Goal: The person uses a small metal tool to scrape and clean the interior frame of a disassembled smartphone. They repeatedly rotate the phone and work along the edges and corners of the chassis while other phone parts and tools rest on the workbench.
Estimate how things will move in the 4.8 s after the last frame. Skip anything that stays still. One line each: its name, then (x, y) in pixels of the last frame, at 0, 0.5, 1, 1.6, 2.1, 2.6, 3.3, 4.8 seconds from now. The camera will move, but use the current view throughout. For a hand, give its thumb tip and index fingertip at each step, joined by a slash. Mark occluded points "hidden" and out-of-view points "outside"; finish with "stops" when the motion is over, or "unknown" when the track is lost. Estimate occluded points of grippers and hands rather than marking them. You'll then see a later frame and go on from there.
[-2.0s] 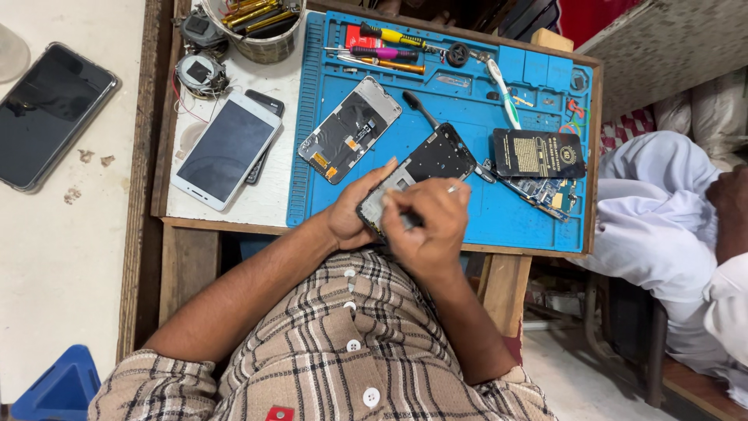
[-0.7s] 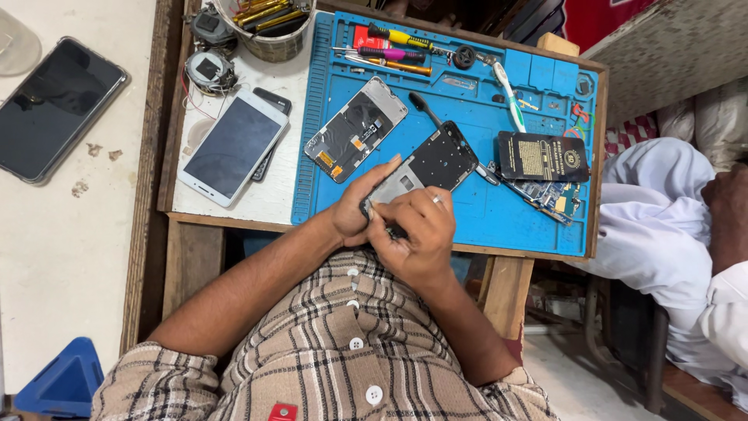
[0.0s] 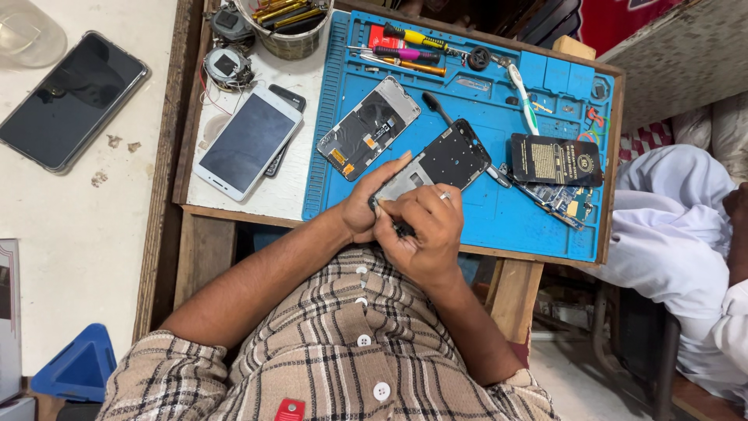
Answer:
black and silver phone chassis: (430, 175) (432, 176) (433, 177) (434, 180) (425, 197) (431, 188) stops
small thin metal tool: (383, 203) (385, 206) (388, 205) (402, 204) (424, 192) (398, 220) (388, 212) (414, 190)
left hand: (401, 156)/(428, 179) (402, 156)/(426, 178) (404, 158)/(430, 182) (406, 164)/(436, 192) (405, 169)/(427, 201) (407, 165)/(432, 194) (402, 158)/(431, 181) (407, 161)/(428, 199)
right hand: (381, 213)/(388, 208) (381, 215)/(387, 208) (386, 213)/(393, 208) (395, 212)/(404, 207) (416, 201)/(424, 198) (389, 226)/(397, 221) (389, 218)/(388, 208) (410, 193)/(415, 193)

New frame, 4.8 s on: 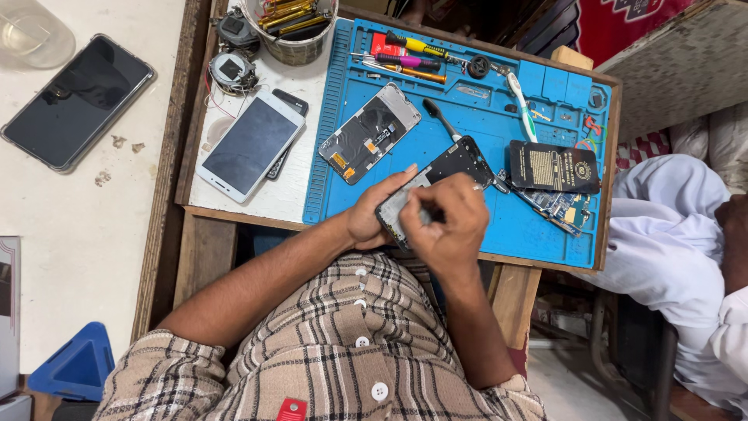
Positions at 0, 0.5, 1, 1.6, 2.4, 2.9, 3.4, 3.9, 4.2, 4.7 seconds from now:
black and silver phone chassis: (432, 187) (432, 185) (437, 176) (433, 185) (433, 189) (428, 199) (438, 204) stops
small thin metal tool: (416, 192) (391, 212) (394, 205) (385, 214) (394, 209) (436, 179) (486, 163) stops
left hand: (410, 166)/(430, 203) (404, 167)/(432, 192) (406, 159)/(435, 181) (413, 162)/(435, 201) (412, 167)/(438, 199) (411, 167)/(443, 203) (422, 172)/(454, 215) stops
right hand: (412, 195)/(417, 195) (390, 221)/(395, 213) (394, 214)/(398, 205) (385, 220)/(386, 210) (392, 215)/(393, 206) (434, 185)/(440, 178) (481, 163)/(488, 160) stops

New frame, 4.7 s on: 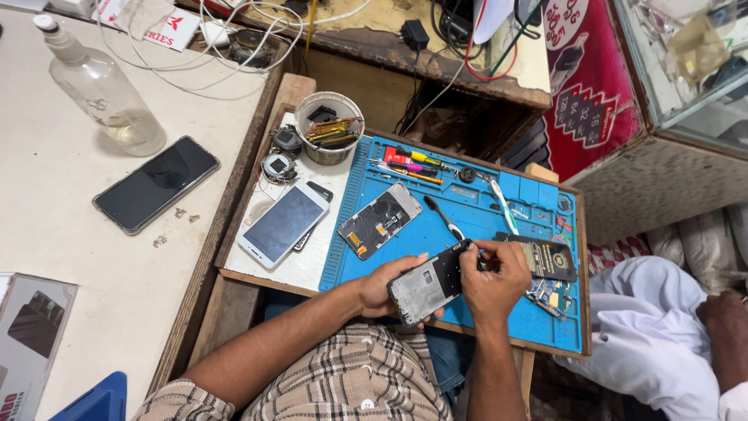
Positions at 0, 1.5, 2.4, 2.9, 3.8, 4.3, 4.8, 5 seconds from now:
black and silver phone chassis: (435, 282) (431, 284) (430, 284) (424, 278) (428, 266) (429, 260) (428, 264) (426, 270)
small thin metal tool: (476, 244) (472, 248) (470, 248) (429, 265) (399, 279) (393, 284) (393, 280) (412, 267)
left hand: (421, 253)/(450, 289) (421, 254)/(447, 290) (419, 254)/(446, 290) (416, 249)/(439, 276) (410, 248)/(422, 274) (408, 245)/(425, 272) (407, 249)/(435, 270) (412, 246)/(429, 279)
right hand: (472, 247)/(479, 244) (469, 251)/(472, 250) (469, 251)/(473, 249) (425, 270)/(430, 268) (396, 282)/(402, 279) (392, 287)/(395, 279) (393, 284)/(399, 278) (410, 270)/(415, 267)

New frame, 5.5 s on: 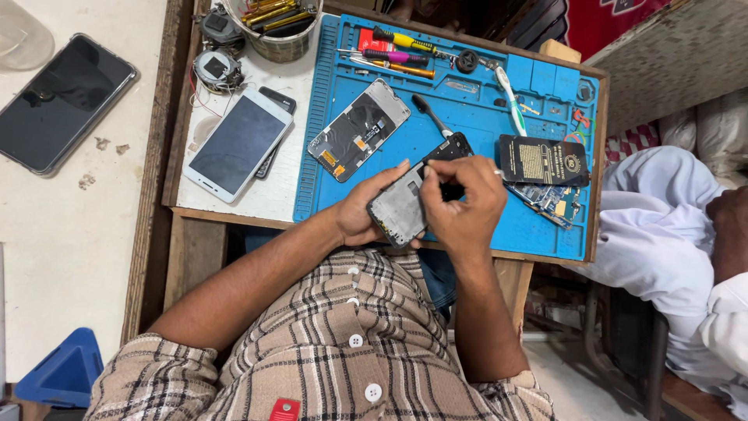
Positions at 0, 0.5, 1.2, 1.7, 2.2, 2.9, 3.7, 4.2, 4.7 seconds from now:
black and silver phone chassis: (418, 191) (421, 186) (428, 172) (422, 172) (423, 168) (423, 195) stops
small thin metal tool: (430, 166) (408, 185) (380, 206) (378, 209) (380, 198) (462, 148) (464, 151) (474, 143) (472, 143)
left hand: (400, 159)/(436, 190) (396, 157)/(425, 192) (399, 150)/(431, 176) (394, 150)/(424, 175) (399, 154)/(431, 182) (403, 161)/(441, 203) (404, 154)/(438, 203) (408, 156)/(443, 201) (404, 152)/(442, 195)
right hand: (429, 170)/(437, 165) (406, 190)/(409, 180) (379, 208)/(382, 200) (385, 215)/(379, 204) (382, 207)/(381, 195) (456, 152)/(463, 145) (457, 154)/(466, 146) (471, 147)/(481, 140) (469, 152)/(475, 136)

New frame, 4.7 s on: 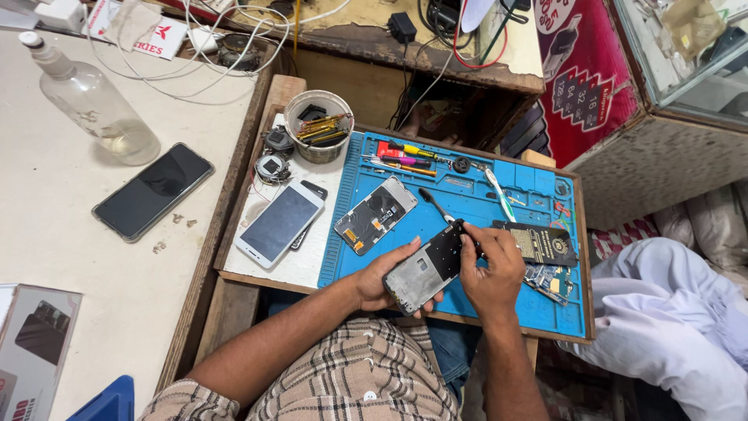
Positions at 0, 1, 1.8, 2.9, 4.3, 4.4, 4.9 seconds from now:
small thin metal tool: (466, 229) (434, 250) (397, 276) (463, 233) (436, 251) (424, 260) (424, 258)
left hand: (413, 236)/(446, 273) (411, 232)/(441, 260) (409, 238)/(433, 261) (412, 243)/(448, 272) (412, 245)/(440, 272) (411, 243)/(436, 268) (414, 241)/(441, 266)
right hand: (465, 236)/(468, 224) (433, 254)/(436, 246) (398, 277)/(403, 273) (461, 236)/(465, 234) (434, 255)/(440, 255) (422, 265)/(429, 264) (429, 261)/(433, 259)

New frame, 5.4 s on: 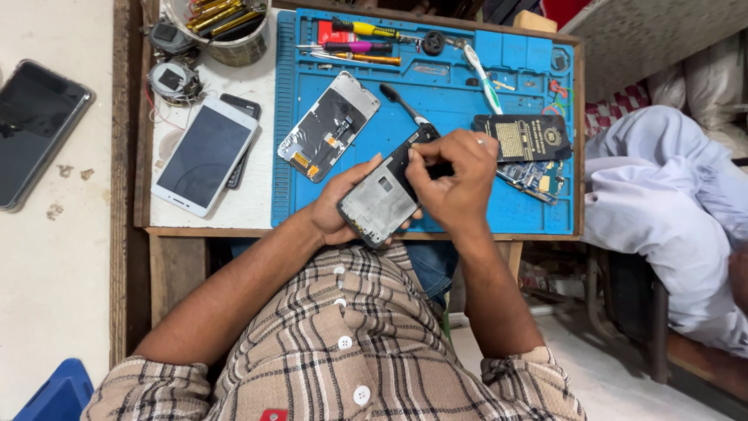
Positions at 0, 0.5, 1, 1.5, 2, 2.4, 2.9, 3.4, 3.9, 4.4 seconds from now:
small thin metal tool: (414, 149) (403, 161) (400, 167) (400, 166) (404, 163) (406, 159) (398, 167) (399, 168) (403, 167) (405, 165)
right hand: (404, 159)/(412, 162) (403, 167)/(410, 164) (399, 174)/(407, 171) (401, 173)/(408, 170) (402, 169)/(410, 169) (404, 166)/(412, 167) (397, 175)/(405, 174) (399, 175)/(405, 173) (405, 175)/(410, 171) (406, 171)/(412, 169)

